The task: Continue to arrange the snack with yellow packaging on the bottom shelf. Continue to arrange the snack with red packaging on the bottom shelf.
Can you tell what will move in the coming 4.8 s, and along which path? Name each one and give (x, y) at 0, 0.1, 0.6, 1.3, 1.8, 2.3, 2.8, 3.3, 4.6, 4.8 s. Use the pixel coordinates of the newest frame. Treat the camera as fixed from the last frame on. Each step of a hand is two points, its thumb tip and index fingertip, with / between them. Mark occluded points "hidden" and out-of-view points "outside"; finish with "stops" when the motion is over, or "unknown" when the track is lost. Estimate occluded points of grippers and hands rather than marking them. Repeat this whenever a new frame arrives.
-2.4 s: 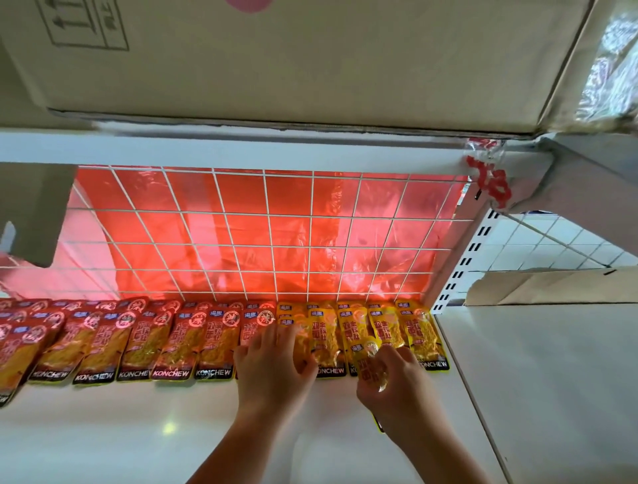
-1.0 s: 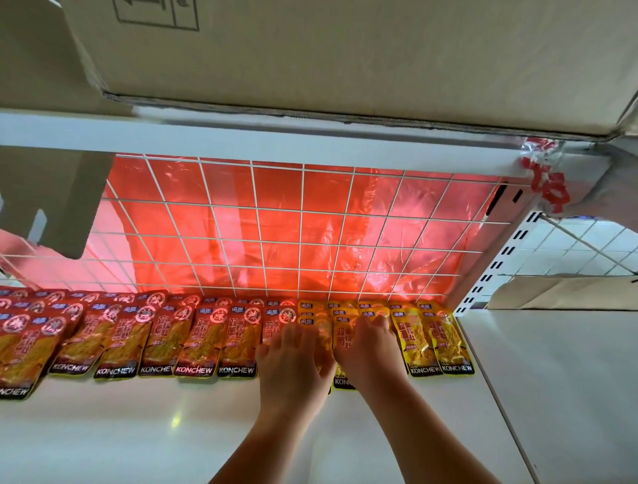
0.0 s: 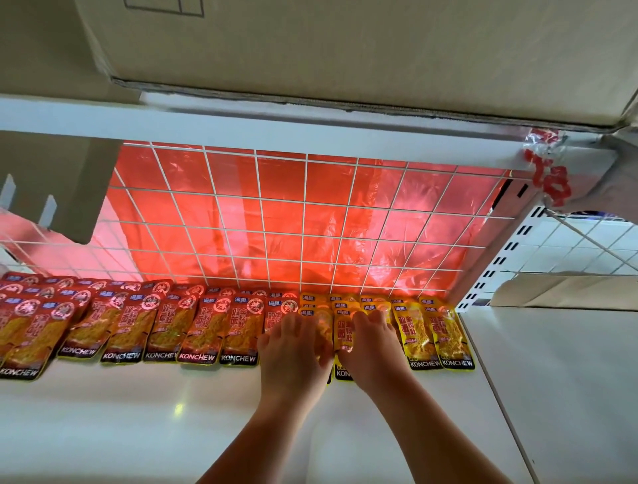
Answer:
yellow snack packet: (377, 311) (376, 311) (351, 337) stops
left hand: (327, 345)/(315, 328) (329, 346)/(315, 326) (340, 296)/(330, 263) unknown
right hand: (344, 348)/(353, 322) (345, 348)/(352, 319) (345, 287)/(349, 253) unknown

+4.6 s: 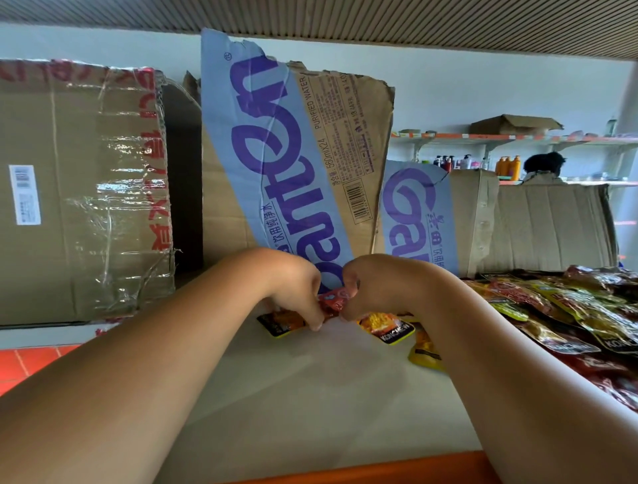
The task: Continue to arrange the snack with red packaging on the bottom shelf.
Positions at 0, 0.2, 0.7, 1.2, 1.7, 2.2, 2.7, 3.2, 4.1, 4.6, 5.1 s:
red snack packet: (297, 315) (302, 294) (280, 247) (15, 256) outside outside outside outside outside outside outside
red snack packet: (371, 318) (370, 297) (342, 230) (100, 257) outside outside outside outside outside outside outside
left hand: (321, 328)/(305, 307) (321, 301)/(310, 281) (302, 254)/(296, 234) (67, 285)/(52, 264) outside outside outside outside outside outside outside
right hand: (339, 315)/(348, 295) (338, 294)/(350, 278) (315, 228)/(332, 220) (66, 253)/(95, 238) outside outside outside outside outside outside outside

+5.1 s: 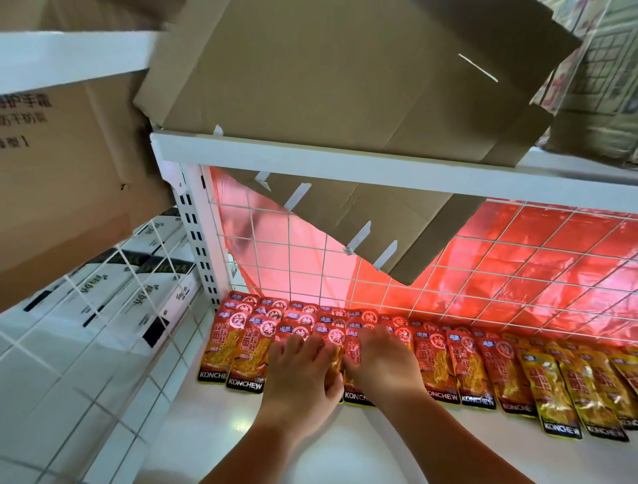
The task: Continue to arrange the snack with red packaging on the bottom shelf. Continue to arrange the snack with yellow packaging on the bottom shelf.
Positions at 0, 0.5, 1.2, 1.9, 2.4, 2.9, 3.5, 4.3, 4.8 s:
red snack packet: (330, 354) (329, 358) (331, 365) (332, 376) hidden hidden hidden hidden hidden
left hand: (337, 378)/(332, 359) (336, 378)/(326, 351) (338, 378)/(330, 347) (427, 394)/(411, 346) outside unknown
right hand: (341, 351)/(356, 335) (344, 354)/(357, 334) (348, 359)/(356, 333) (446, 397)/(451, 347) unknown

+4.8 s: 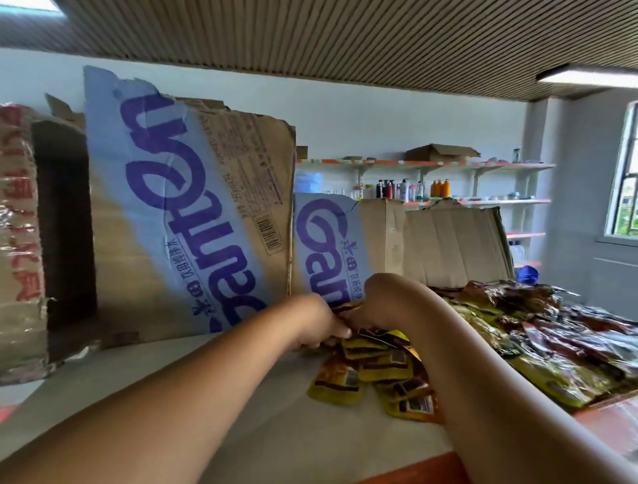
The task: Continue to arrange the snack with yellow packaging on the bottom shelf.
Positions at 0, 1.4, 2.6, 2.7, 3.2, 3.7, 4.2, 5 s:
red snack packet: hidden (296, 340) (204, 229) (141, 233) hidden hidden hidden outside
red snack packet: (351, 311) (373, 262) (316, 226) (281, 230) hidden hidden outside outside
left hand: (349, 333)/(340, 339) (311, 346)/(312, 329) (228, 262)/(211, 220) (179, 277)/(153, 232) unknown
right hand: (345, 319)/(364, 307) (363, 245)/(358, 251) (301, 261)/(315, 229) (267, 271)/(286, 238) unknown

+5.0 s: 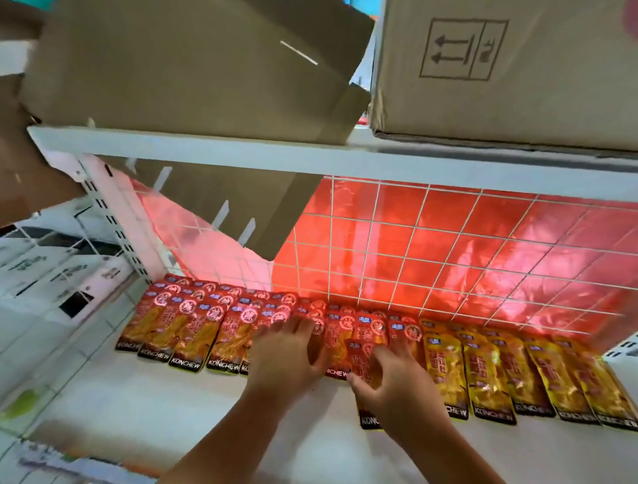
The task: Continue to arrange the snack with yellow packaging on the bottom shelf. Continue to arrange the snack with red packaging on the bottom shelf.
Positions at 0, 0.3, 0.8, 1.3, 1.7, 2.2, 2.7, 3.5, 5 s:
red snack packet: (312, 337) (310, 335) (306, 341) (305, 333) (305, 333) (304, 339) (335, 351) hidden hidden
red snack packet: (366, 379) (358, 379) (336, 359) (328, 347) (327, 347) (325, 348) (360, 356) hidden hidden
left hand: (331, 347)/(315, 324) (325, 339)/(312, 320) (311, 360)/(313, 331) (310, 362)/(313, 338) (309, 363)/(313, 338) (310, 363)/(314, 333) (350, 344)/(351, 306) unknown
right hand: (342, 371)/(360, 356) (335, 368)/(354, 352) (323, 347)/(345, 333) (315, 341)/(339, 327) (314, 342)/(338, 328) (313, 350)/(329, 325) (356, 340)/(375, 309) unknown

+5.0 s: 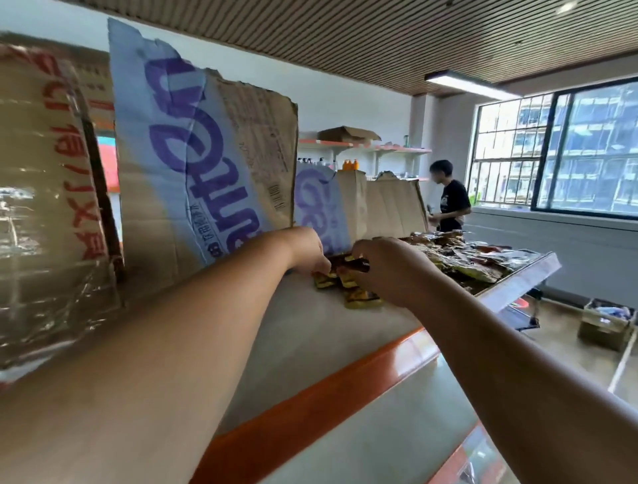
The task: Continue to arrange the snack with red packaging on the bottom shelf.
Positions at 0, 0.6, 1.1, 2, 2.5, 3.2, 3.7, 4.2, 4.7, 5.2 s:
red snack packet: hidden hidden (312, 276) (274, 308) (271, 314) (201, 292) hidden hidden hidden outside
red snack packet: hidden (336, 272) (345, 255) (317, 285) (312, 295) (291, 274) hidden hidden hidden outside
left hand: (328, 268)/(318, 271) (309, 285)/(311, 287) (309, 275)/(317, 267) (292, 314)/(278, 300) (290, 318)/(276, 308) (209, 327)/(200, 291) unknown
right hand: (350, 271)/(355, 259) (340, 283)/(341, 275) (346, 228)/(357, 236) (312, 300)/(316, 286) (316, 300)/(317, 291) (292, 291)/(295, 268) unknown

